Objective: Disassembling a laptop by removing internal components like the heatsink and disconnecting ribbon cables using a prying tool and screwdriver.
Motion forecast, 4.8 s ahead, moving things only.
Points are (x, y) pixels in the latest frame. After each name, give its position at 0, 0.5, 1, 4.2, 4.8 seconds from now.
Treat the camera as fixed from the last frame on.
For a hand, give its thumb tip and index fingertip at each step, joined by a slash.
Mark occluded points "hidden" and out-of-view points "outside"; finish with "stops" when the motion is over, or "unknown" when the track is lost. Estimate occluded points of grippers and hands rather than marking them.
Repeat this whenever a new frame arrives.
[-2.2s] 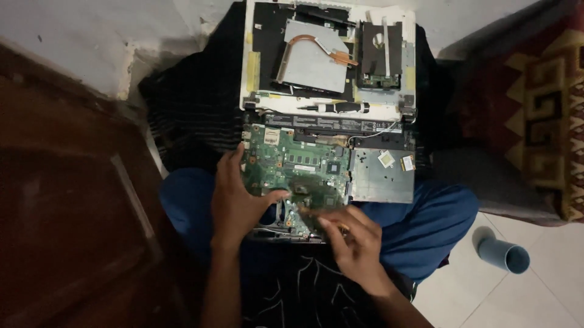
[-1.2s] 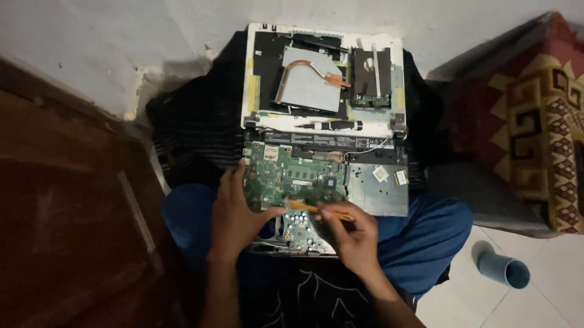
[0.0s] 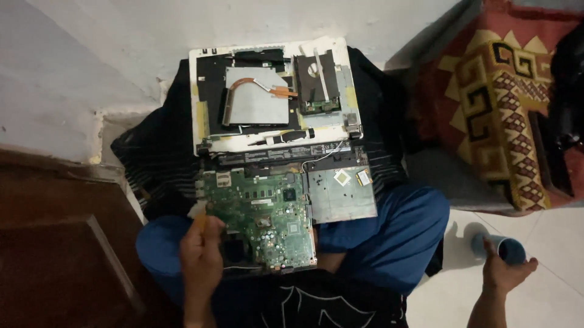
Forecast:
small orange-handled brush: (200, 230) (200, 225) (202, 219) (201, 223) (212, 226)
blue plastic cup: (499, 249) (524, 264) outside hidden (454, 256)
left hand: (212, 222)/(224, 228) (212, 219)/(225, 229) (214, 218)/(224, 222) (213, 221)/(224, 228) (226, 224)/(241, 231)
right hand: (487, 241)/(532, 259) (514, 261)/(558, 277) (387, 237)/(405, 230) unknown

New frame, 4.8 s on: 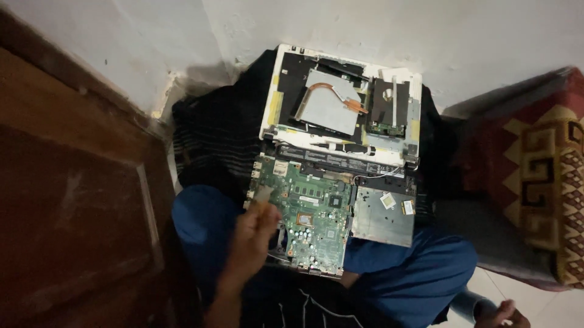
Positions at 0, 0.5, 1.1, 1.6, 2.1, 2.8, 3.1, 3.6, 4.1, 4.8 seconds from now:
small orange-handled brush: (258, 210) (332, 242) (287, 186) (273, 194) (302, 191) (287, 208) (267, 216) (332, 229) (359, 237) (352, 264)
left hand: (273, 211)/(282, 222) (329, 238)/(354, 231) (278, 208)/(242, 175) (278, 210)/(251, 177) (279, 207)/(251, 177) (260, 185)/(251, 170) (278, 172)/(259, 144) (276, 172)/(260, 145) (277, 171)/(261, 141) (274, 169)/(256, 141)
right hand: (519, 300)/(509, 309) (351, 274)/(351, 255) (285, 193)/(284, 185) (274, 207)/(279, 208) (307, 200)/(303, 202) (289, 223)/(285, 214) (266, 236)/(265, 226) (338, 250)/(340, 241) (361, 251)/(363, 242) (356, 286)/(358, 282)

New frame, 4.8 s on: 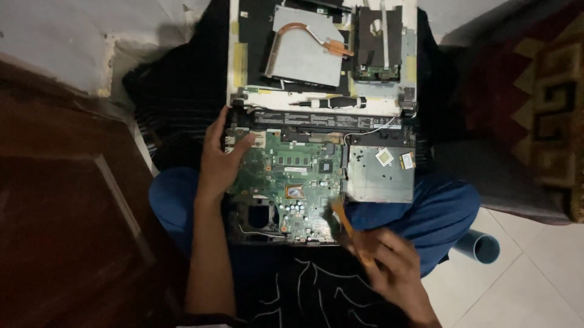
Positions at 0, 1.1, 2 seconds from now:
small orange-handled brush: (350, 231) (305, 262) (323, 217)
right hand: (357, 254)/(359, 248) (314, 282)/(312, 277) (332, 227)/(332, 223)

